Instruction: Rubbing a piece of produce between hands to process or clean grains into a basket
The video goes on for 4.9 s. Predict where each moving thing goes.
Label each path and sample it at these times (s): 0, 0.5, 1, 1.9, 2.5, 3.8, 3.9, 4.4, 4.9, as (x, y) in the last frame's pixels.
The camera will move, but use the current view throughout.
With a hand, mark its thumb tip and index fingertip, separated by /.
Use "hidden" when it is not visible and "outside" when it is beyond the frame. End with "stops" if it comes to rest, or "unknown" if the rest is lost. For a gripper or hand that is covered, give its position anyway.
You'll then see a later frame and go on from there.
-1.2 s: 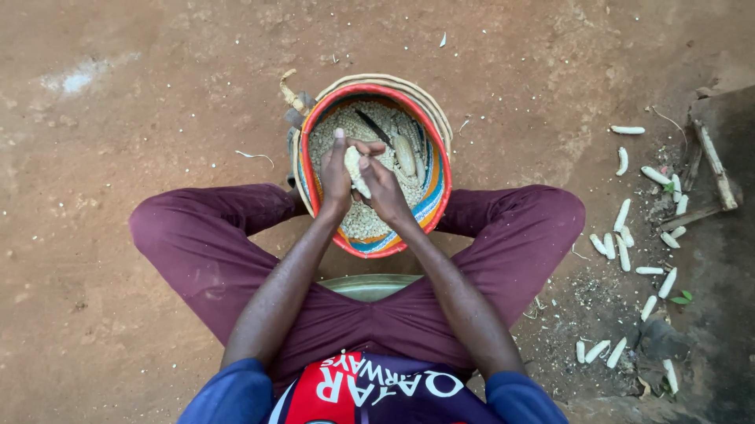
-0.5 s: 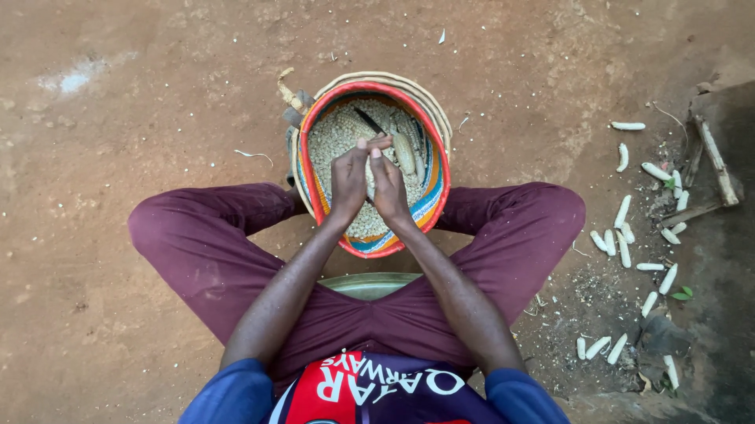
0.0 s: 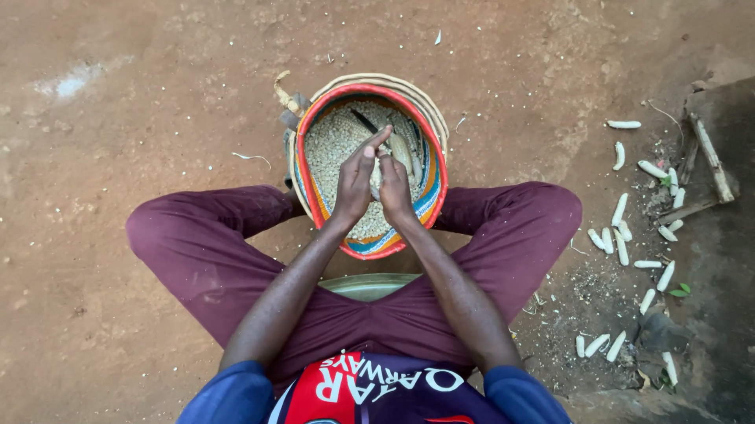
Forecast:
white corn cob: (375, 174) (373, 176) (356, 177) (359, 153) (357, 152) (345, 160) (347, 161) (348, 163) (352, 164)
left hand: (369, 147)/(389, 129) (361, 141)/(391, 139) (338, 138)/(360, 159) (369, 144)/(361, 119) (354, 135)/(356, 128) (337, 127)/(350, 140) (345, 129)/(360, 145) (363, 139)/(365, 154) (363, 135)/(363, 143)
right hand: (380, 154)/(370, 166) (379, 145)/(362, 169) (366, 162)/(351, 176) (375, 148)/(372, 143) (372, 150)/(371, 149) (348, 169)/(348, 163) (344, 171)/(348, 158) (368, 164)/(358, 171) (363, 155)/(355, 166)

